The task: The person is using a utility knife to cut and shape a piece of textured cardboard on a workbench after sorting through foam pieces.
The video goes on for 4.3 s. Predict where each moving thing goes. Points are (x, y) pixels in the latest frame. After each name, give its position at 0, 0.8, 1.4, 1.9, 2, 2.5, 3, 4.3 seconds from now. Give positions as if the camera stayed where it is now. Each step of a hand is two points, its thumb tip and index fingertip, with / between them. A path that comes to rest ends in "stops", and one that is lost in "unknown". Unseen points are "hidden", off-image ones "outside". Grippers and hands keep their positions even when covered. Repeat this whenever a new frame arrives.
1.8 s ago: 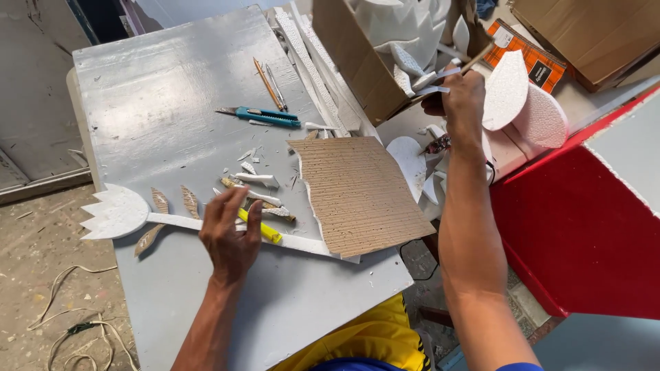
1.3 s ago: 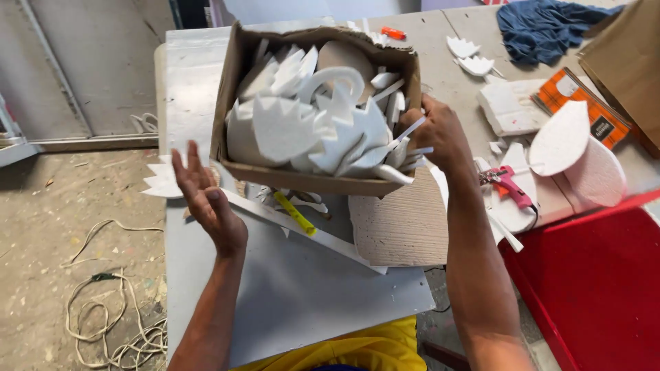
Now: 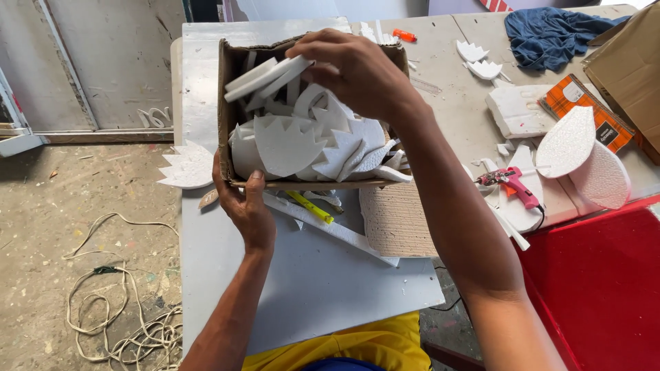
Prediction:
open cardboard box of foam pieces: (312, 115) (309, 113) (311, 117) (313, 118) (314, 118) (314, 122) (311, 118) (287, 89)
textured brown cardboard sheet: (400, 218) (400, 218) (400, 218) (400, 218) (400, 218) (400, 218) (400, 218) (416, 204)
large jagged foam petal: (270, 78) (273, 115) (300, 73) (300, 82) (299, 77) (336, 69) (361, 85) hidden
left hand: (256, 177)/(220, 149) (254, 169)/(217, 149) (257, 170)/(221, 147) (259, 176)/(230, 145) (257, 175)/(229, 144) (258, 172)/(227, 145) (254, 170)/(218, 144) (208, 70)/(205, 67)
right hand: (307, 73)/(287, 52) (362, 88)/(332, 73) (336, 101)/(326, 81) (318, 113)/(327, 87) (328, 111)/(331, 80) (359, 95)/(393, 55) (379, 110)/(410, 75) (355, 210)/(362, 183)

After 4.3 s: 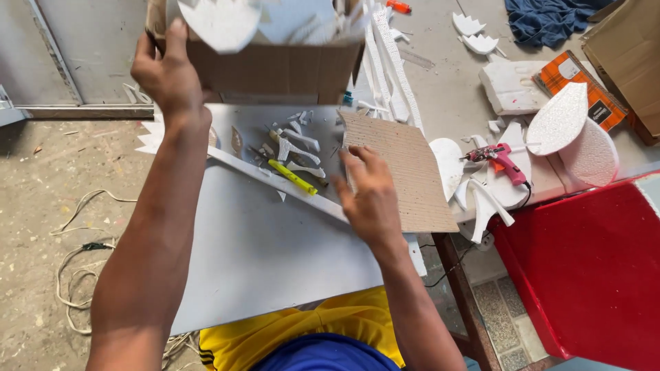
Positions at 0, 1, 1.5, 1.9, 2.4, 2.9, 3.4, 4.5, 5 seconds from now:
open cardboard box of foam pieces: (263, 46) (257, 31) (254, 28) (262, 31) (269, 42) stops
textured brown cardboard sheet: (397, 173) (433, 164) stops
small jagged foam tulip head: (222, 23) (222, 23) (222, 23) (222, 23) (222, 23) (222, 23) (222, 23) (219, 4) outside
teal utility knife: hidden (336, 87) (349, 63) (356, 73) stops
short brown wooden stick: hidden hidden (284, 165) (284, 165) (284, 165) (291, 136) (316, 123) (305, 125) (305, 125)
curved white foam scraps: (297, 153) (297, 153) (297, 153) (297, 153) (297, 153) (310, 136) (329, 127) (322, 127) (322, 127)
left hand: (176, 22)/(174, 20) (191, 28)/(163, 31) (182, 26)/(151, 28) (197, 20)/(165, 23) (195, 89)/(192, 80) (266, 191)/(268, 169) (258, 169)/(265, 160) (221, 25)/(210, 9) outside
right hand: (335, 178)/(342, 150) (304, 114)/(309, 94) (337, 89)/(350, 88) (322, 117)/(330, 98) (313, 167)/(320, 152) (322, 155)/(328, 147) (337, 147)/(341, 141) (297, 174)/(298, 162) (288, 165)/(289, 155)

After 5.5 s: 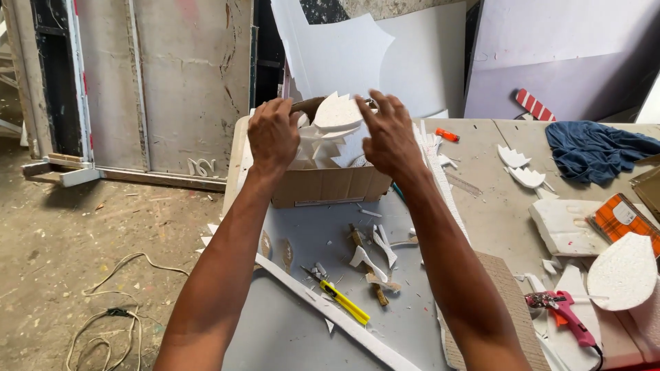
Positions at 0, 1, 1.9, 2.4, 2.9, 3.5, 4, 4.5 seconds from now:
large jagged foam petal: (338, 111) (345, 107) (332, 107) (307, 89) (284, 122) (351, 86) (341, 110) (338, 110)
left hand: (297, 112)/(292, 99) (325, 152)/(309, 133) (316, 139)/(300, 135) (319, 142)/(303, 135) (309, 136)/(302, 142) (319, 129)/(291, 111) (320, 137)/(300, 124) (309, 126)/(296, 118)
right hand: (367, 141)/(359, 101) (357, 118)/(353, 119) (328, 104)/(327, 106) (316, 89)/(316, 95) (301, 119)/(287, 124) (360, 96)/(357, 85) (342, 117)/(338, 111) (344, 106)/(344, 98)

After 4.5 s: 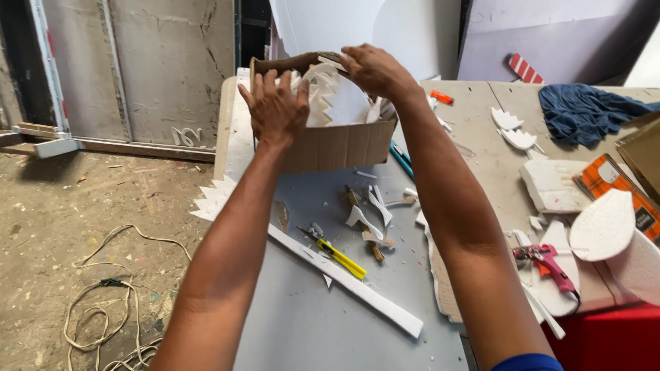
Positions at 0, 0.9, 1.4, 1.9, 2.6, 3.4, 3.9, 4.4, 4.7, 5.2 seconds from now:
textured brown cardboard sheet: (476, 273) (482, 282) (421, 280) (367, 239) (329, 203) (227, 194) (233, 224) (277, 225) (284, 215) (281, 212)
yellow utility knife: (339, 257) (339, 257) (339, 257) (341, 256) (344, 255) (350, 287) (364, 268) (326, 229) (339, 227) (366, 216)
curved white foam scraps: (371, 214) (371, 214) (371, 214) (371, 214) (371, 214) (371, 214) (371, 214) (381, 217) (388, 220) (402, 228)
left hand: (304, 80)/(290, 73) (343, 219)/(340, 217) (345, 231)/(348, 237) (312, 226)/(312, 218) (271, 210)/(271, 206) (190, 215)/(189, 214) (161, 230)/(165, 231) (213, 215)/(210, 208) (223, 217)/(220, 211) (221, 214)/(218, 206)
right hand: (342, 57)/(340, 50) (426, 263)/(442, 247) (381, 270)/(382, 246) (388, 310)/(394, 302) (360, 269)/(360, 265) (350, 311)/(361, 285) (369, 289)/(365, 277) (335, 233)/(332, 224) (353, 229)/(345, 216) (381, 239)/(382, 226)

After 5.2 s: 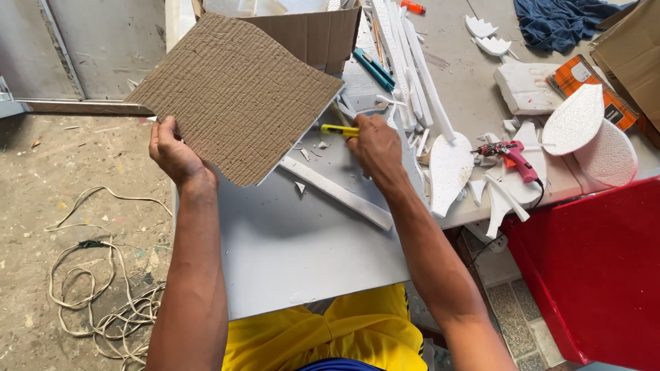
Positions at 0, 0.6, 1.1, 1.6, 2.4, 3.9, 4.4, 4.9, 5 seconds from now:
textured brown cardboard sheet: (235, 98) (224, 98) (237, 104) (279, 137) (257, 122) (231, 104) (272, 141) (329, 160) (336, 161)
yellow utility knife: (338, 130) (310, 144) (381, 108) (367, 116) (402, 111) (368, 79) (380, 106) (365, 112) (353, 115)
foam tulip with long stem: (294, 168) (294, 168) (294, 168) (294, 168) (294, 168) (341, 89) (273, 100) stops
short brown wooden stick: (336, 129) (336, 129) (391, 97) (391, 120) stops
curved white foam scraps: (361, 105) (361, 105) (412, 103) (456, 114) stops
left hand: (174, 120)/(170, 111) (164, 124)/(144, 114) (179, 121)/(167, 110) (218, 122)/(219, 109) (194, 126)/(197, 118) (165, 122)/(150, 113) (202, 122)/(205, 127) (277, 133)/(278, 128) (289, 136)/(290, 131)
right hand: (353, 143)/(353, 131) (315, 157)/(316, 153) (394, 132)/(401, 127) (382, 135)/(389, 132) (411, 131)/(412, 130) (374, 91)/(373, 81) (378, 124)/(385, 119) (352, 115)/(357, 121) (344, 120)/(345, 136)

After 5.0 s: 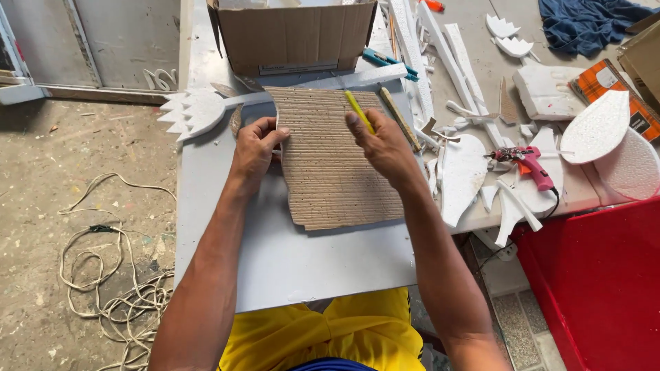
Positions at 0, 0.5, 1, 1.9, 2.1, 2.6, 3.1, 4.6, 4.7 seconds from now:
textured brown cardboard sheet: (338, 158) (333, 164) (348, 171) (346, 170) (344, 170) (341, 167) (338, 166) stops
yellow utility knife: (358, 110) (323, 128) (330, 91) (307, 100) (307, 99) (304, 110) (304, 122) (307, 175) (307, 177)
left hand: (291, 130)/(293, 124) (284, 111)/(284, 114) (299, 108)/(303, 114) (295, 108)/(301, 118) (292, 107)/(299, 117) (289, 109)/(294, 117) (288, 110)/(293, 118) (279, 112)/(287, 117) (279, 113)/(286, 118)
right hand: (348, 115)/(349, 132) (327, 140)/(329, 144) (339, 102)/(334, 93) (321, 112)/(316, 108) (318, 112)/(317, 110) (312, 126)/(316, 131) (310, 139)/(311, 131) (309, 189)/(312, 177) (310, 192)/(312, 181)

